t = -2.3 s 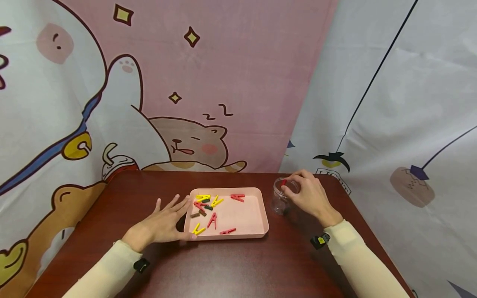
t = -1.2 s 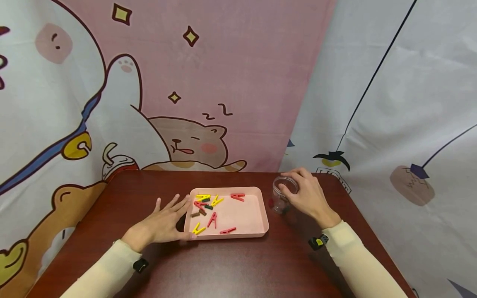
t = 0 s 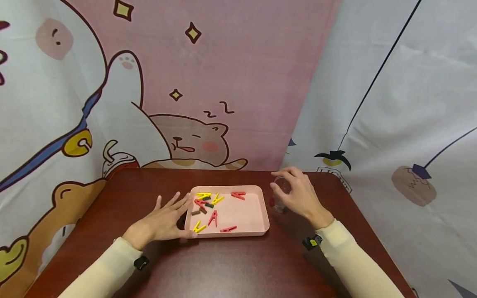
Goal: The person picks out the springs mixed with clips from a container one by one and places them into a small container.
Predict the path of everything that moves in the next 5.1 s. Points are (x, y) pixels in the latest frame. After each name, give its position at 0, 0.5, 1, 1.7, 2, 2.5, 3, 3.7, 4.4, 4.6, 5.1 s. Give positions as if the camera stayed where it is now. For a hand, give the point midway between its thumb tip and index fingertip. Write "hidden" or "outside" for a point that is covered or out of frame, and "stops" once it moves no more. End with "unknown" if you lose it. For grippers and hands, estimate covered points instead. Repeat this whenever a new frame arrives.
right hand: (277, 181) (270, 183) (263, 185) (256, 186) (253, 188) (247, 189) (240, 193) (232, 199) (223, 202) (222, 203) (219, 205)

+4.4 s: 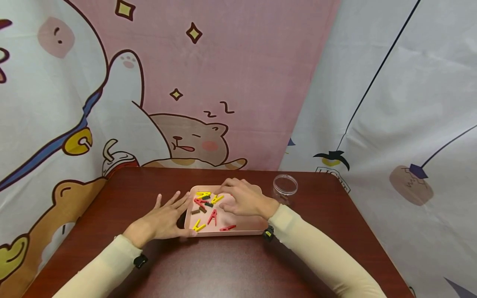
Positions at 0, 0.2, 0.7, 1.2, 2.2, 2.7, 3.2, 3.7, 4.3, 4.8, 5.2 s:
right hand: (223, 201) (221, 202) (218, 204) (215, 206) (207, 212) stops

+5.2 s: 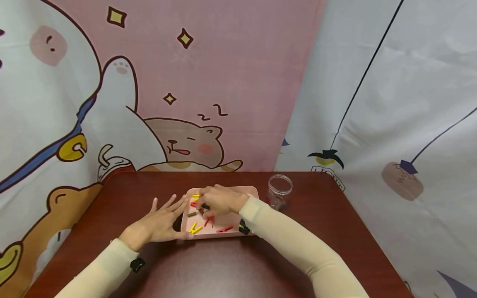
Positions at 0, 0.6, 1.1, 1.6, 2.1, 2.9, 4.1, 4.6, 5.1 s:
brown spring: (200, 210) (205, 209) (211, 208) (214, 207) (219, 205) (227, 202) (242, 196) (250, 192) (258, 188)
right hand: (205, 216) (210, 212) (216, 210) (219, 209) (224, 207) (232, 204) (247, 198) (256, 194) (264, 190)

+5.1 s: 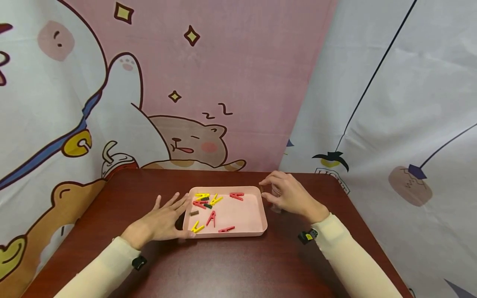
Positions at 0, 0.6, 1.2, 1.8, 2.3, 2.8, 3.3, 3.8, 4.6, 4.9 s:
brown spring: (262, 189) (272, 185) (279, 184) (284, 182) (285, 182) (285, 182) hidden hidden hidden hidden
right hand: (267, 190) (276, 187) (285, 185) (291, 185) (291, 184) (291, 184) (290, 182) (289, 182) (287, 184) (283, 184)

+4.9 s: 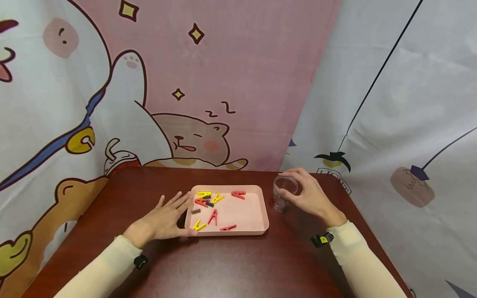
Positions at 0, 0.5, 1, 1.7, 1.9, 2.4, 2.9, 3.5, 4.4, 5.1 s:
right hand: (285, 184) (276, 186) (265, 188) (250, 190) (245, 190) (237, 192) (229, 195) (219, 199) (206, 208) (201, 212)

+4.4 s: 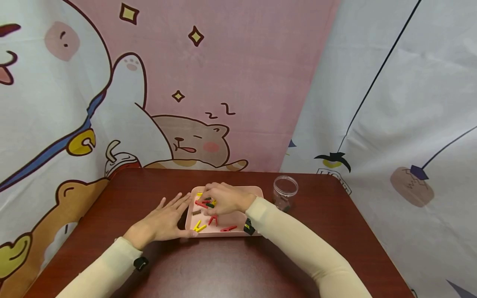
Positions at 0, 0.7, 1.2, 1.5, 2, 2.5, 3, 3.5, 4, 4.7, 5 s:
brown spring: (197, 213) (197, 213) (197, 213) (196, 213) (197, 214) (197, 210) (203, 207) (206, 205) (213, 203) (227, 199) (233, 198)
right hand: (207, 209) (202, 213) (203, 215) (203, 216) (204, 214) (204, 211) (209, 208) (214, 206) (221, 205) (234, 202) (240, 200)

